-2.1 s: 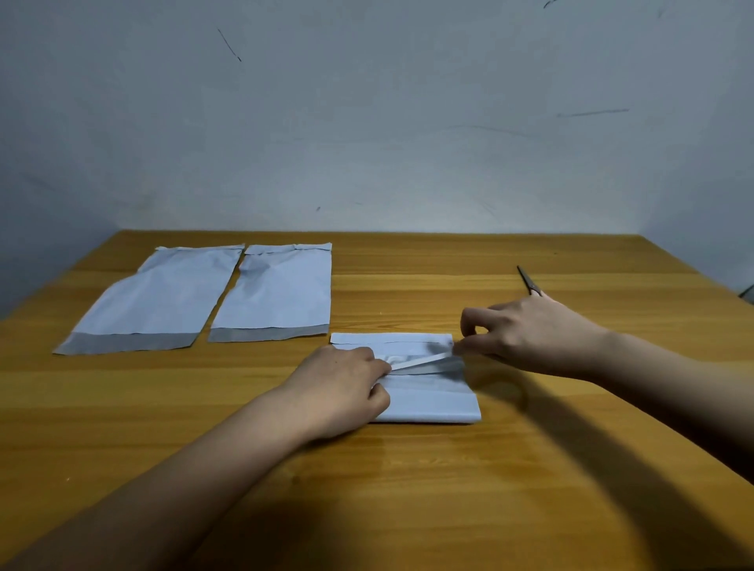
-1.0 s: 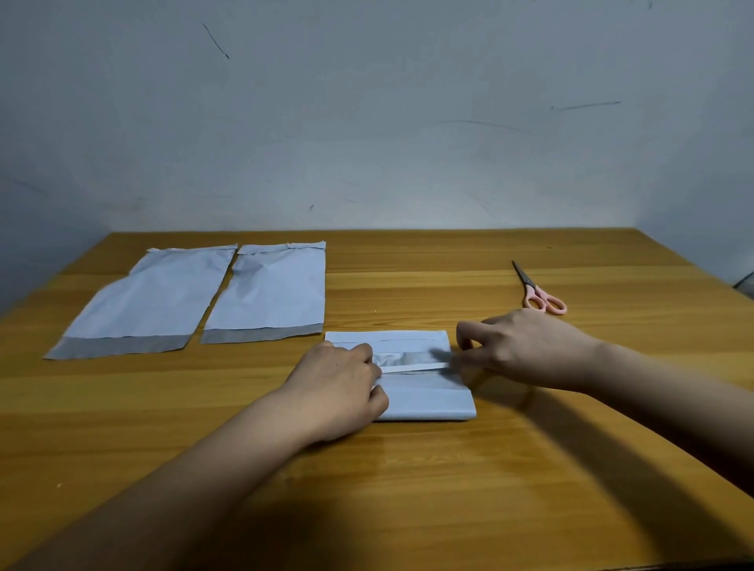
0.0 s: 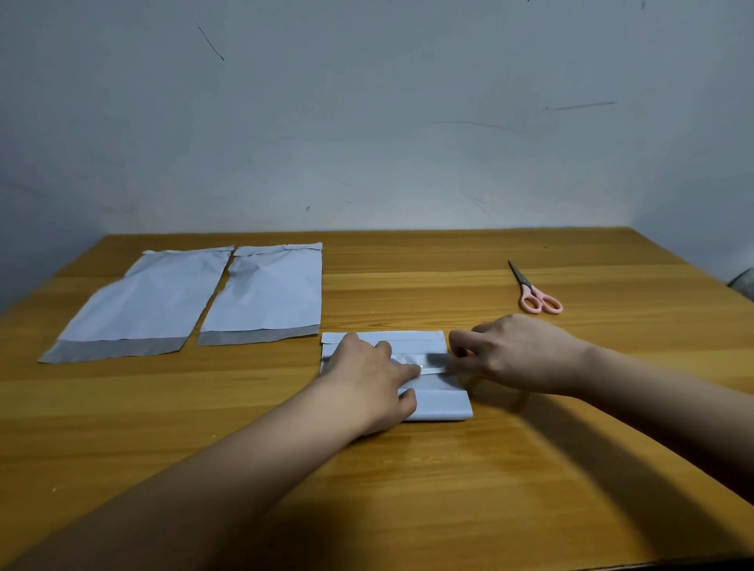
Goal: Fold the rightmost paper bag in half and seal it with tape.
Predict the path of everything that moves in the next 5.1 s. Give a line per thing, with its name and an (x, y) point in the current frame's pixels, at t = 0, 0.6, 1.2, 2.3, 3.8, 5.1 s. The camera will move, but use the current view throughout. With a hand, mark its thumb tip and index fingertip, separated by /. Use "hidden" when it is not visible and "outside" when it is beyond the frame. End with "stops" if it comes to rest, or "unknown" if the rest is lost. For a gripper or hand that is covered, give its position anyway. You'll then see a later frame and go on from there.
roll of white tape: hidden hidden hidden hidden (511, 354) (502, 341)
white tape backing strip: (430, 371) hidden hidden hidden hidden (404, 363)
left hand: (421, 378)/(422, 352) (427, 374)/(435, 353) (434, 371)/(452, 356) (435, 375)/(457, 364) (479, 348)/(476, 338) (467, 341)/(468, 333)
right hand: (476, 360)/(463, 361) (473, 364)/(464, 372) (462, 366)/(454, 360) (453, 353)/(437, 348) (479, 348)/(462, 310) (535, 288)/(554, 297)

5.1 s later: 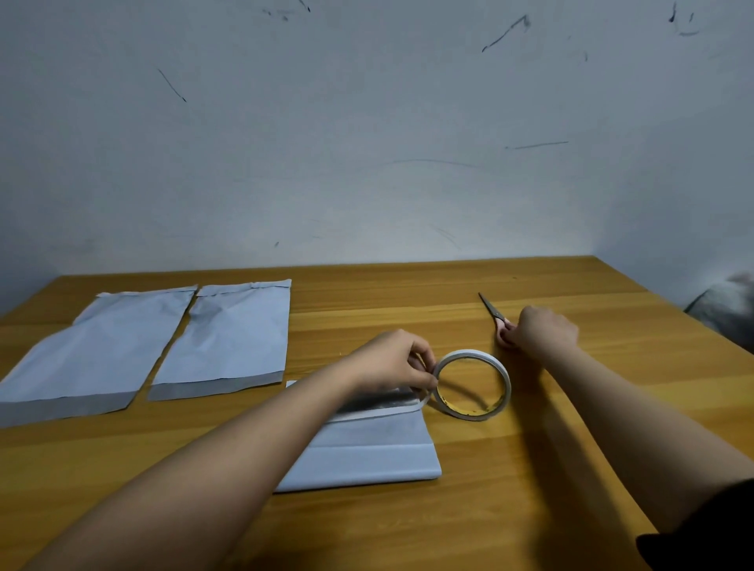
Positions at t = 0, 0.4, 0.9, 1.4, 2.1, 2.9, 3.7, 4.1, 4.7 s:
roll of white tape: (471, 385) (470, 384) (470, 382) (467, 378) (474, 368) (474, 361) stops
pink-handled scissors: (501, 323) (530, 318) (552, 478) (480, 464) (473, 456) (457, 455) (455, 454) stops
white tape backing strip: (371, 412) (370, 413) (374, 420) (375, 425) (376, 422) (364, 424) (361, 425) (359, 427) (364, 437)
right hand: (505, 323)/(524, 331) (537, 325)/(548, 346) (568, 547)/outside (472, 482)/(505, 531) (464, 470)/(480, 521) (442, 470)/(460, 520) (440, 470)/(459, 519) (440, 474)/(459, 521) (438, 479)/(458, 520)

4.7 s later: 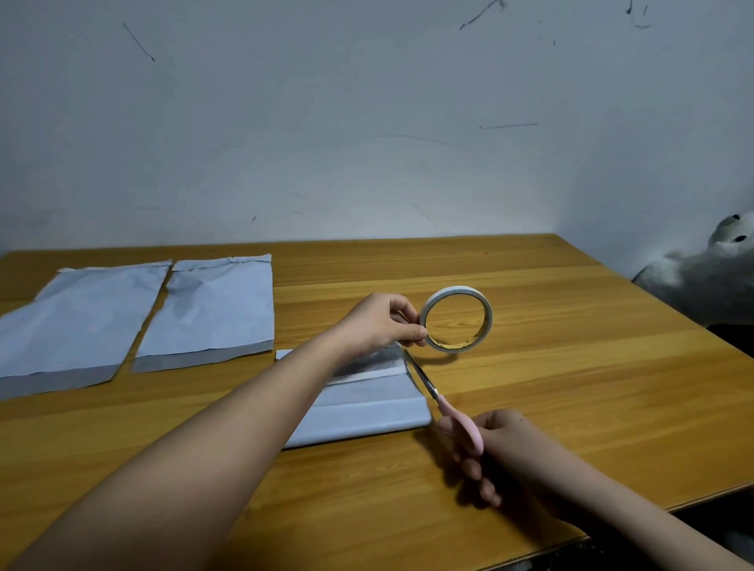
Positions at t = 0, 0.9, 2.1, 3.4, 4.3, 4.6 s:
folded white paper bag: (357, 394) (357, 394) (357, 394) (357, 394) (357, 394) (332, 403)
roll of white tape: (457, 319) (460, 296) (455, 286) (494, 329) (489, 339) (489, 339)
pink-handled scissors: (442, 401) (474, 364) (463, 361) (452, 368) stops
white tape backing strip: (364, 376) (364, 376) (364, 376) (364, 376) (364, 376) (283, 398)
left hand: (426, 332)/(420, 328) (430, 314)/(423, 310) (429, 299)/(428, 303) (486, 403)/(486, 355) (329, 351)/(328, 354) (281, 374)/(267, 375)
right hand: (432, 423)/(450, 456) (481, 378)/(500, 393) (459, 354)/(483, 355) (476, 335)/(487, 335) (375, 342)/(374, 342) (300, 366)/(300, 369)

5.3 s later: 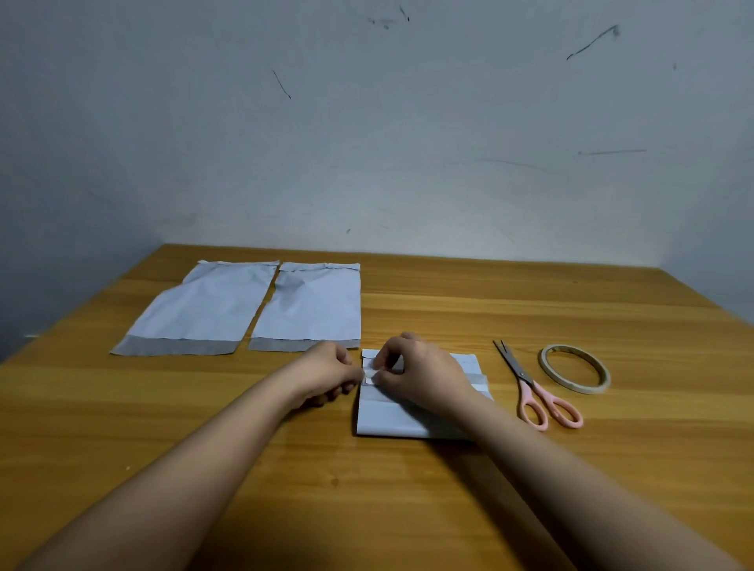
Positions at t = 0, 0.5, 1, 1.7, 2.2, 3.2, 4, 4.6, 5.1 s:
left hand: (365, 373)/(358, 375) (360, 369)/(355, 375) (363, 368)/(361, 374) (375, 360)/(358, 378) stops
right hand: (375, 371)/(376, 363) (374, 374)/(372, 357) (369, 376)/(369, 363) (365, 373)/(370, 355) (361, 385)/(371, 349) (376, 371)/(381, 366) (371, 364)/(380, 369) (378, 364)/(381, 370) (371, 360)/(381, 363)

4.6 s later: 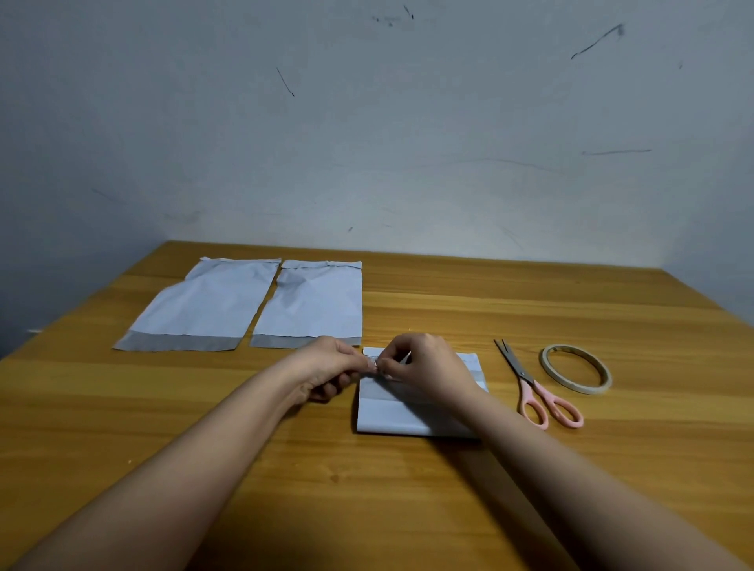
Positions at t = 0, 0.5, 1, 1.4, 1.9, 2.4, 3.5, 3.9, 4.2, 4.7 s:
left hand: (378, 363)/(371, 373) (375, 363)/(366, 375) (374, 363)/(362, 375) (373, 366)/(365, 375) (377, 358)/(371, 371) (373, 365)/(370, 374) (381, 359)/(377, 369) (379, 357)/(379, 367) (382, 352)/(383, 361) (383, 356)/(384, 360)
right hand: (379, 362)/(382, 368) (372, 358)/(381, 361) (365, 359)/(379, 358) (378, 375)/(392, 371) (377, 361)/(385, 367) (381, 373)/(397, 370) (385, 357)/(386, 368) (382, 357)/(384, 366) stops

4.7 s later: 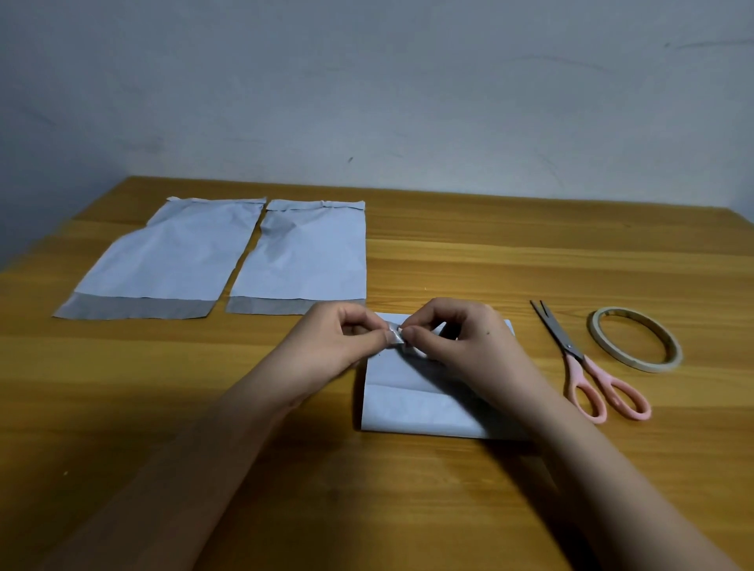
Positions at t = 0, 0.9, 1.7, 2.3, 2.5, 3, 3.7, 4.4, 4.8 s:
folded white paper bag: (439, 380) (439, 379) (442, 378) (454, 378) stops
white tape backing strip: hidden hidden (419, 333) (459, 340) (480, 338) (577, 321) (597, 330) hidden hidden
left hand: (395, 332)/(396, 336) (395, 320)/(389, 336) (391, 333)/(382, 345) (375, 344)/(368, 357) (376, 346)/(368, 358) (376, 345)/(368, 358) (376, 345)/(369, 358) (379, 345)/(380, 334) (386, 339)/(385, 343)
right hand: (402, 329)/(401, 339) (407, 322)/(406, 331) (429, 325)/(428, 337) (503, 328)/(502, 339) (539, 331)/(542, 338) (623, 321)/(591, 316) (665, 301)/(673, 307) (488, 359)/(491, 329) (486, 363)/(486, 343)

